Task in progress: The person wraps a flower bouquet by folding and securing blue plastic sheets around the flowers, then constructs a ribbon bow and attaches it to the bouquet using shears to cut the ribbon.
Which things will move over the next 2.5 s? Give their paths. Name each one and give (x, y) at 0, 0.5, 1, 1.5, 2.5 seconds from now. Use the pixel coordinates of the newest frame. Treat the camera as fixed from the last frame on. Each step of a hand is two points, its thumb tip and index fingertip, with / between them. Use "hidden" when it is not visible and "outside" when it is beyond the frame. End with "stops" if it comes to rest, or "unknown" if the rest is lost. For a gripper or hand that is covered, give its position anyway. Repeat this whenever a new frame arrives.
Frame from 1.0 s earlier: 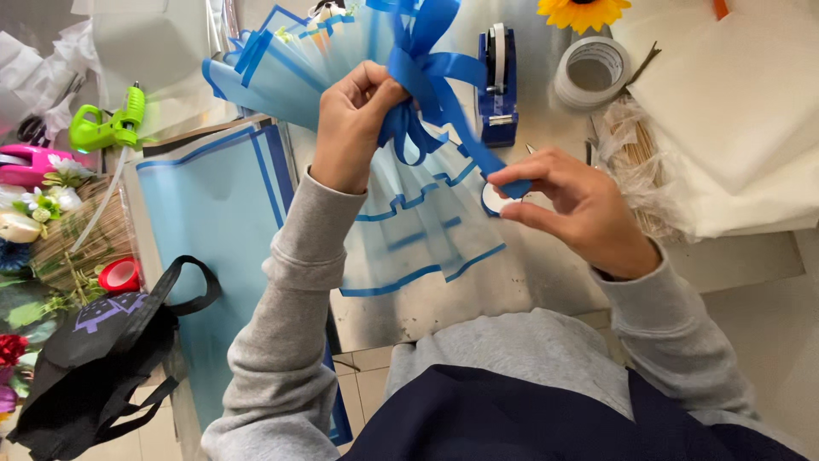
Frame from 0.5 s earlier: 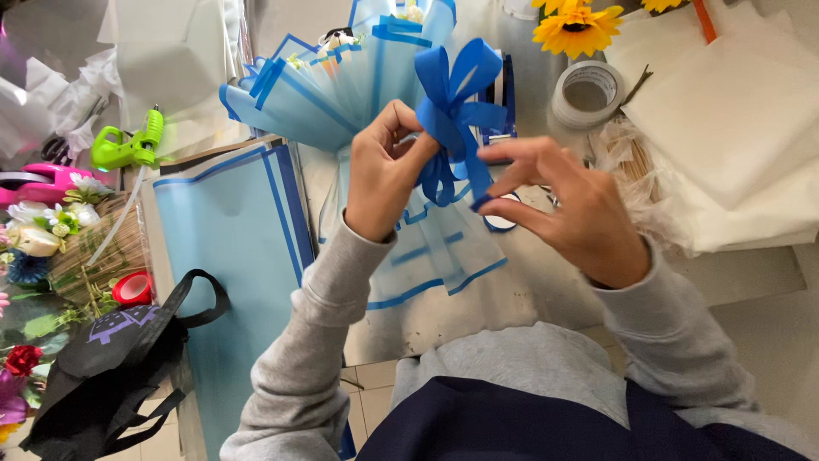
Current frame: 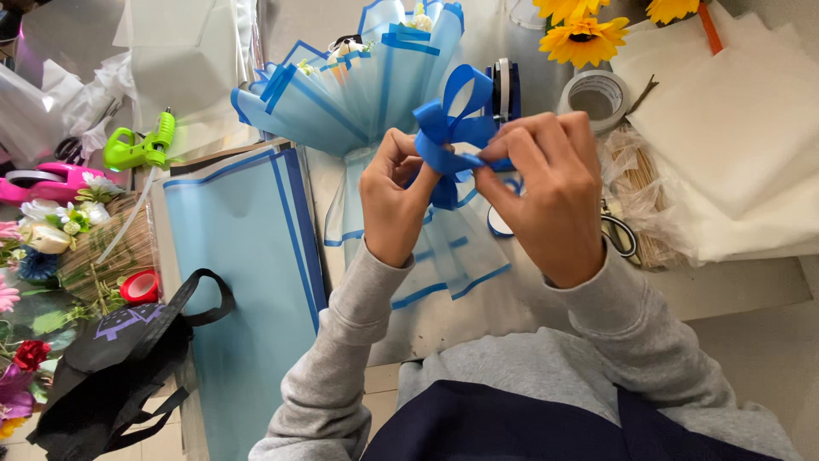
blue ribbon bow: (448, 143) (444, 168) (449, 166) (463, 167) (473, 172)
left hand: (444, 150)/(434, 157) (440, 170)/(451, 167) (436, 168)/(439, 182) (447, 172)/(441, 184) (460, 181)/(457, 175)
right hand: (472, 155)/(489, 156) (462, 192)/(460, 170) (496, 194)/(505, 150) (500, 196)/(498, 183) (482, 181)/(481, 182)

